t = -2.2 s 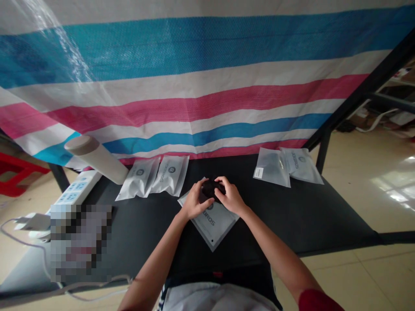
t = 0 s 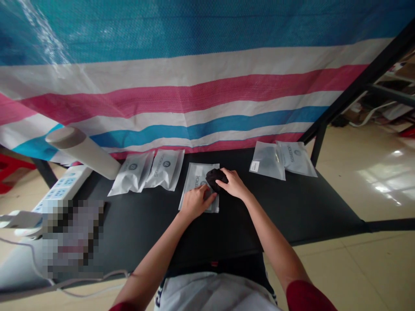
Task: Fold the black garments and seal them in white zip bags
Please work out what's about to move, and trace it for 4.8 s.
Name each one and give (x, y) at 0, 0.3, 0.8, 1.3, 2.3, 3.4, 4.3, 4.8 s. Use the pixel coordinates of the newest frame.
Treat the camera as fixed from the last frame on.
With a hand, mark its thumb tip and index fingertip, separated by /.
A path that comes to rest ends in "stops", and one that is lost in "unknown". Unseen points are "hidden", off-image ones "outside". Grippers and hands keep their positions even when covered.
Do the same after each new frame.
black garment: (216, 179) (218, 174) (216, 189) (214, 191) hidden hidden hidden hidden
white zip bag: (200, 185) (197, 184) (198, 170) (205, 170) (204, 177) (202, 185) (262, 166) (287, 150)
left hand: (215, 194)/(208, 194) (217, 199)/(204, 193) (204, 192)/(204, 192) (202, 185)/(204, 186) (220, 204)/(221, 192) (223, 202)/(222, 200) (231, 252)/(232, 248) (224, 247)/(227, 245)
right hand: (218, 181)/(218, 171) (219, 177)/(220, 168) (219, 192)/(214, 185) (216, 191)/(209, 185) (221, 180)/(222, 182) (220, 192)/(224, 192) (289, 145)/(293, 143) (308, 165)/(309, 162)

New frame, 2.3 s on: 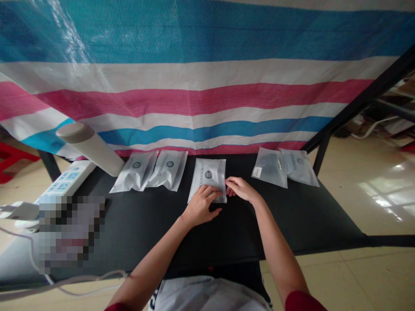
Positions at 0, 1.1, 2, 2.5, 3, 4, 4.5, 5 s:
white zip bag: (208, 180) (204, 185) (263, 170) (290, 158) stops
white zip bag: (168, 169) (168, 169) (168, 169) (168, 169) (171, 170) (205, 255) (204, 263) (204, 209)
left hand: (221, 209)/(223, 196) (225, 206)/(223, 204) (231, 258)/(233, 253) (224, 252)/(228, 251) (173, 167)/(169, 160) (200, 197)/(200, 201) (204, 206)/(205, 213) (209, 169)/(209, 172)
right hand: (224, 183)/(224, 186) (222, 196)/(226, 196) (294, 154)/(298, 152) (311, 174)/(312, 171) (327, 170)/(335, 166) (206, 199)/(209, 207) (206, 209)/(210, 219) (222, 227)/(227, 241)

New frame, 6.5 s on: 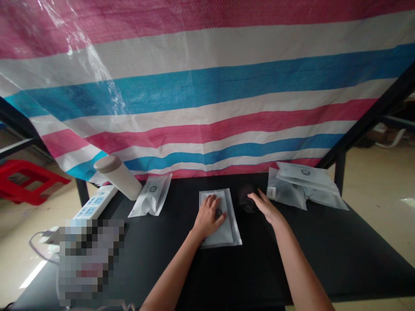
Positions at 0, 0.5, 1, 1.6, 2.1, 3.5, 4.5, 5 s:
white zip bag: (219, 219) (219, 228) (219, 228) (219, 228) (219, 228) (219, 228) hidden hidden
black garment: (247, 198) (225, 208) (222, 207) (220, 208) (223, 205) (208, 200) (220, 209) (219, 207)
left hand: (225, 214)/(222, 199) (211, 208)/(204, 194) (198, 205)/(204, 198) (195, 201)/(197, 200) (202, 203)/(203, 193) (167, 199)/(164, 199) (217, 223)/(214, 205) (216, 223)/(214, 205)
right hand: (248, 194)/(245, 191) (240, 195)/(237, 200) (242, 193)/(242, 202) (239, 201)/(238, 204) (247, 194)/(247, 207) (240, 200)/(240, 195) unknown

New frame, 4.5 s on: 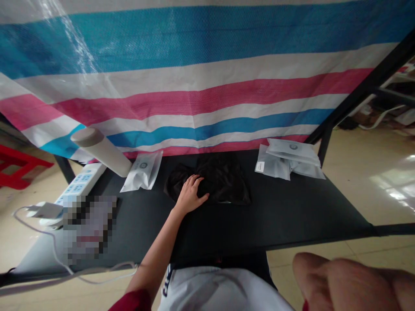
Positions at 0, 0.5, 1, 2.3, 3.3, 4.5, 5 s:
black garment: (211, 181) (210, 180) (210, 181) (206, 182) (218, 181) (212, 204) (211, 197)
left hand: (207, 194)/(205, 179) (207, 194)/(205, 179) (207, 194)/(204, 179) (173, 178)/(171, 174) (213, 193)/(212, 183) (189, 208)/(184, 206) (190, 204)/(190, 199)

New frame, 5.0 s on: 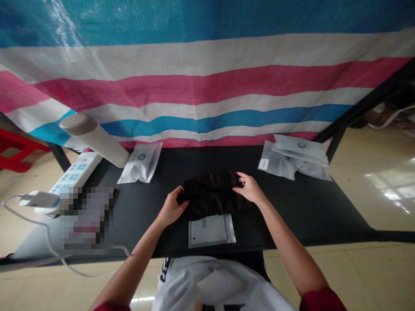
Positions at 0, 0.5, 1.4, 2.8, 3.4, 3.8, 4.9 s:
white zip bag: (211, 228) (211, 228) (211, 228) (211, 228) (211, 228) (215, 208) (197, 197)
black garment: (211, 194) (217, 201) (210, 202) (221, 192) (221, 187) (222, 179) (240, 186)
left hand: (189, 200)/(190, 195) (185, 205)/(190, 211) (186, 227)/(194, 214) (217, 200)/(213, 205) (212, 196)/(205, 185) (217, 204)/(217, 197) (218, 210)/(211, 205)
right hand: (234, 189)/(232, 175) (240, 196)/(235, 177) (252, 196)/(238, 188) (224, 207)/(227, 194) (220, 202)/(215, 193) (228, 176)/(227, 168) (241, 190)/(239, 185)

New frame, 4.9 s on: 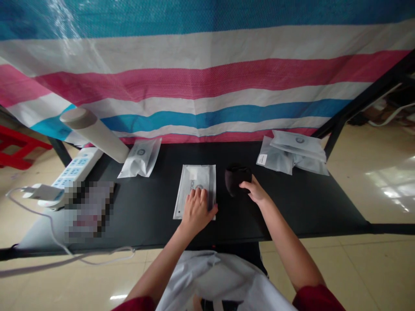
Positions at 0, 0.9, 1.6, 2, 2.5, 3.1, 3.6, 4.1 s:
white zip bag: (196, 191) (197, 181) (200, 187) (202, 189) (229, 219) (338, 214) (345, 213) (339, 205)
black garment: (237, 180) (217, 188) hidden hidden hidden hidden hidden hidden
white zip bag: (140, 158) (140, 158) (140, 158) (140, 158) (140, 158) (142, 157) (189, 196) (199, 204)
left hand: (216, 203)/(209, 198) (204, 199)/(205, 201) (216, 210)/(217, 210) (218, 209)/(219, 212) (242, 263)/(247, 263) (151, 150)/(141, 144) (198, 196)/(191, 181) (199, 168)/(197, 171)
right hand: (238, 183)/(237, 179) (214, 182)/(212, 178) (219, 204)/(219, 197) (220, 206)/(223, 200) (248, 187)/(253, 186) (369, 190)/(377, 191) (300, 193)/(319, 188) (289, 188)/(288, 183)

